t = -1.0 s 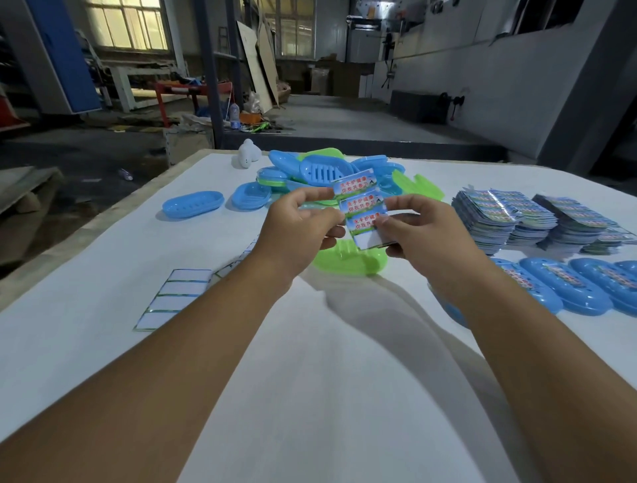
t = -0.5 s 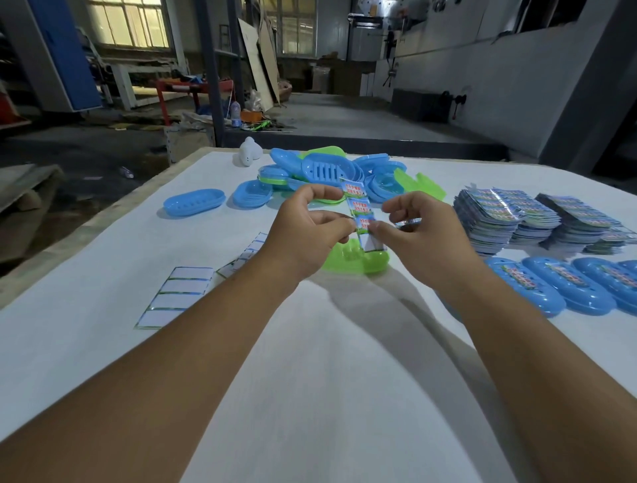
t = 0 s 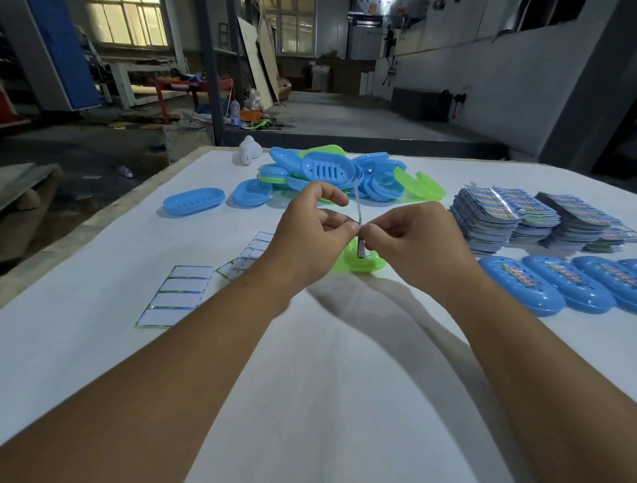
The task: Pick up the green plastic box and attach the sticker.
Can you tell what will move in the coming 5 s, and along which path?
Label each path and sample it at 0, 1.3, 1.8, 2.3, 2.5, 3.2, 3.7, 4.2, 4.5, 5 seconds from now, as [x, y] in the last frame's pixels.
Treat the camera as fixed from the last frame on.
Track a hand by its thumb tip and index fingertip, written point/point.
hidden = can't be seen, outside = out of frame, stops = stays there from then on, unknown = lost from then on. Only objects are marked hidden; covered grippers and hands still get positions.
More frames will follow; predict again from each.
sticker backing sheet: [359, 216] [349, 215] [345, 221] [369, 285] [367, 287] stops
small colorful sticker: [360, 230] [387, 224] [401, 221] [387, 222] [380, 229] [369, 222] [361, 216] [360, 219] [356, 234] [353, 233]
left hand: [357, 223]/[345, 206] [325, 216]/[326, 208] [315, 217]/[330, 216] [352, 272]/[354, 279] [355, 255]/[349, 261] [365, 223]/[361, 233] [349, 209]/[350, 218] [349, 213]/[343, 225] [345, 232]/[339, 242] [343, 230]/[336, 240]
right hand: [366, 229]/[358, 246] [411, 225]/[410, 246] [424, 221]/[427, 240] [409, 221]/[413, 240] [399, 228]/[408, 246] [370, 227]/[363, 241] [375, 218]/[374, 232] [372, 216]/[378, 237] [369, 229]/[380, 248] [366, 229]/[370, 246]

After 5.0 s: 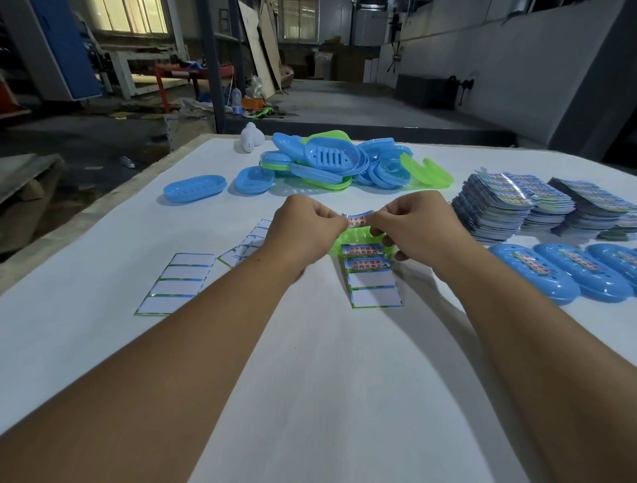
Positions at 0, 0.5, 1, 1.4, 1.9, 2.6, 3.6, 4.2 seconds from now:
green plastic soap box: [358, 238] [358, 238] [359, 238] [360, 239] [361, 240] [358, 232] [399, 198] [448, 271]
small colorful sticker: [358, 220] [359, 227] [359, 229] [359, 228] hidden hidden [393, 206] hidden
left hand: [348, 217]/[340, 227] [346, 220]/[335, 233] [345, 222]/[331, 234] [346, 221]/[335, 241] [352, 218]/[334, 230] [351, 215]/[327, 210] [368, 261]/[332, 238] [359, 263]/[329, 238]
right hand: [371, 215]/[376, 234] [371, 222]/[387, 239] [370, 223]/[384, 243] [370, 222]/[386, 244] [365, 219]/[386, 243] [360, 216]/[367, 201] [370, 212]/[399, 164] [398, 269]/[433, 247]

